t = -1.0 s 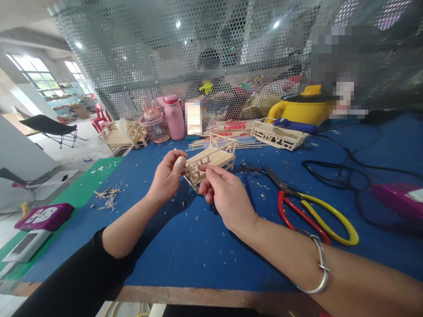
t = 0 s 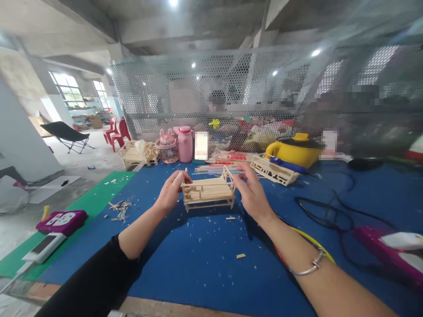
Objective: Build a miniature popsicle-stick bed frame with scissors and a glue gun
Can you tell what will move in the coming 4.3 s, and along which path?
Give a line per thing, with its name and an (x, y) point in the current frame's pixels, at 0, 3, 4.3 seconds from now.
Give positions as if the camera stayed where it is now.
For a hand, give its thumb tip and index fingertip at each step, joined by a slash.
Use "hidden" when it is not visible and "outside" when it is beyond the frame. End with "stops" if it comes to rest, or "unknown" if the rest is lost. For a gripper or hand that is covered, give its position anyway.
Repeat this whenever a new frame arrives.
right hand: (236, 175)/(236, 164) (258, 211)/(263, 214) (229, 214)/(231, 220)

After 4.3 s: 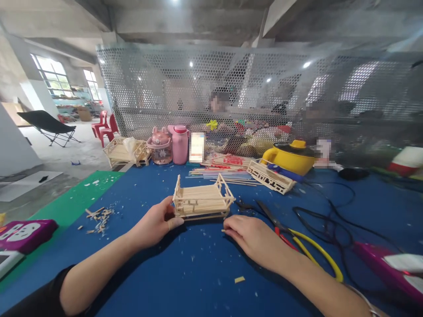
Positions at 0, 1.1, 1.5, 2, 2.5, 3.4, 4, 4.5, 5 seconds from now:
miniature wooden stick bed frame: (202, 201) (204, 200) (203, 201) (204, 204) (211, 204) (202, 203) (203, 201) (201, 198) (201, 196)
short wooden stick piece: (224, 231) hidden hidden hidden hidden hidden hidden (208, 217) (208, 241)
left hand: (184, 220)/(186, 203) (184, 222)/(186, 203) (184, 224)/(184, 201) (166, 195)/(166, 185) (216, 201)/(213, 198) (169, 182)/(175, 183) (184, 214)/(177, 182) (183, 213)/(182, 184) (182, 209)/(181, 194)
right hand: (226, 229)/(228, 236) (216, 212)/(207, 207) (217, 214)/(208, 212) (222, 222)/(211, 219) (220, 219)/(214, 218) (215, 213)/(206, 211) (211, 215)/(206, 213) (213, 219)/(208, 218) (203, 220)/(201, 215)

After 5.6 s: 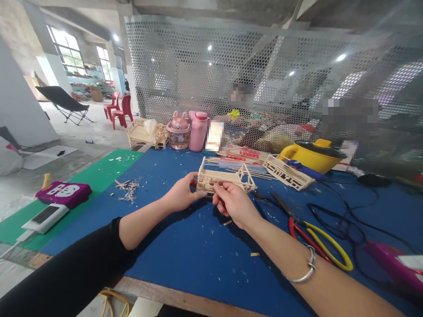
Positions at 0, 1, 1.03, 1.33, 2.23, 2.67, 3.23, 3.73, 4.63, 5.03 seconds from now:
miniature wooden stick bed frame: (225, 180) (217, 181) (216, 180) (216, 175) (207, 180) (223, 184) (230, 180) (230, 183) (230, 188) (228, 187)
short wooden stick piece: (227, 223) (227, 223) (227, 223) (227, 223) (241, 213) (245, 210) (241, 191) (228, 188) (228, 192) (248, 194)
left hand: (206, 193)/(205, 179) (202, 186)/(195, 169) (201, 185)/(193, 168) (201, 178)/(190, 163) (193, 181)/(188, 171) (205, 193)/(200, 176) (210, 195)/(205, 176) (209, 198)/(205, 179) (206, 202)/(205, 177) (205, 202)/(206, 178)
right hand: (213, 184)/(211, 190) (255, 193)/(252, 187) (254, 193)/(252, 188) (251, 197)/(249, 190) (244, 213)/(246, 217) (249, 216)/(250, 223) (241, 195)/(239, 196) (229, 189)/(227, 191) (230, 195)/(226, 194) (250, 198)/(245, 196)

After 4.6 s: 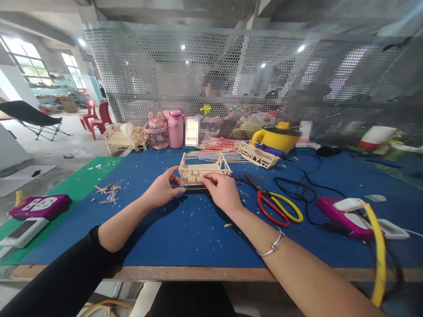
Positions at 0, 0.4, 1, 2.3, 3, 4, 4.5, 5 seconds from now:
miniature wooden stick bed frame: (204, 173) (203, 173) (204, 173) hidden (193, 172) (189, 159) (191, 165) (189, 165)
short wooden stick piece: (203, 178) (218, 175) hidden (207, 202) stops
small bunch of wooden sticks: hidden hidden hidden (222, 157) (250, 179) (230, 149) (203, 190) (225, 183)
right hand: (203, 179)/(201, 179) (218, 178)/(215, 177) (207, 198)/(208, 200) (226, 166)/(226, 162) (254, 179)/(252, 182) (249, 157)/(244, 158) (223, 185)/(210, 184) (265, 202)/(270, 202)

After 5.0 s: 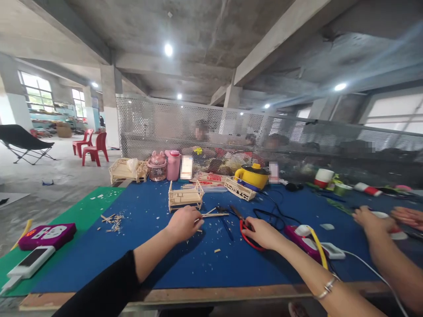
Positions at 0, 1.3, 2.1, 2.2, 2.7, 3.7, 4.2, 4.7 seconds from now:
blue handled cutting pliers: (225, 222) (234, 207) (224, 201) (225, 205) (249, 210) (228, 225) (226, 231) (219, 234)
thin wooden stick: (206, 214) (193, 202) (210, 202) (211, 203) (208, 202) (212, 208) (210, 210) (200, 209)
left hand: (197, 218)/(198, 216) (195, 195)/(198, 199) (206, 206)/(209, 216) (208, 210)/(210, 220) (202, 208)/(201, 218) (205, 214)/(208, 218) (205, 214)/(207, 220) (197, 211)/(199, 218)
right hand: (244, 229)/(248, 230) (229, 208)/(231, 210) (226, 215)/(226, 216) (221, 224)/(219, 210) (248, 235)/(243, 202) (238, 248)/(224, 215) (238, 253)/(217, 226) (235, 246)/(210, 233)

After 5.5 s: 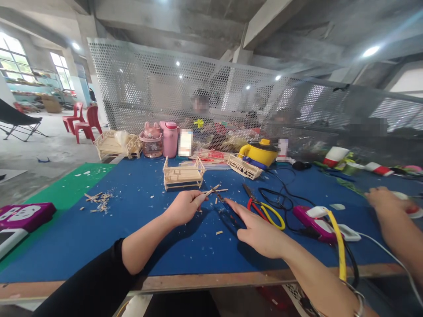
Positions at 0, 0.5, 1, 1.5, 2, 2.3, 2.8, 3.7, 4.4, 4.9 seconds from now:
red and yellow handled scissors: (262, 209) (262, 209) (262, 209) (262, 209) (262, 209) (262, 209) (262, 209) (266, 202) (235, 226) (232, 225)
blue handled cutting pliers: (229, 214) (227, 211) (229, 211) (233, 217) (209, 204) (199, 202) (238, 204) (255, 218) stops
thin wooden stick: (211, 191) (211, 190) (211, 191) (212, 190) (202, 177) (201, 174) (200, 179) (204, 185) (213, 192) (214, 198)
left hand: (206, 194)/(208, 202) (206, 194)/(208, 202) (207, 195)/(207, 203) (207, 191)/(205, 204) (201, 178)/(201, 192) (197, 175)/(197, 189) (197, 183)/(198, 191) (202, 185)/(203, 196) (210, 194)/(209, 205) (210, 197)/(206, 210)
right hand: (241, 231)/(225, 198) (235, 233)/(216, 205) (236, 232)/(218, 205) (247, 242)/(216, 214) (214, 230)/(204, 206) (205, 225)/(199, 198) (239, 224)/(232, 204) (256, 200)/(259, 191) (228, 238)/(216, 212) (226, 233)/(216, 215)

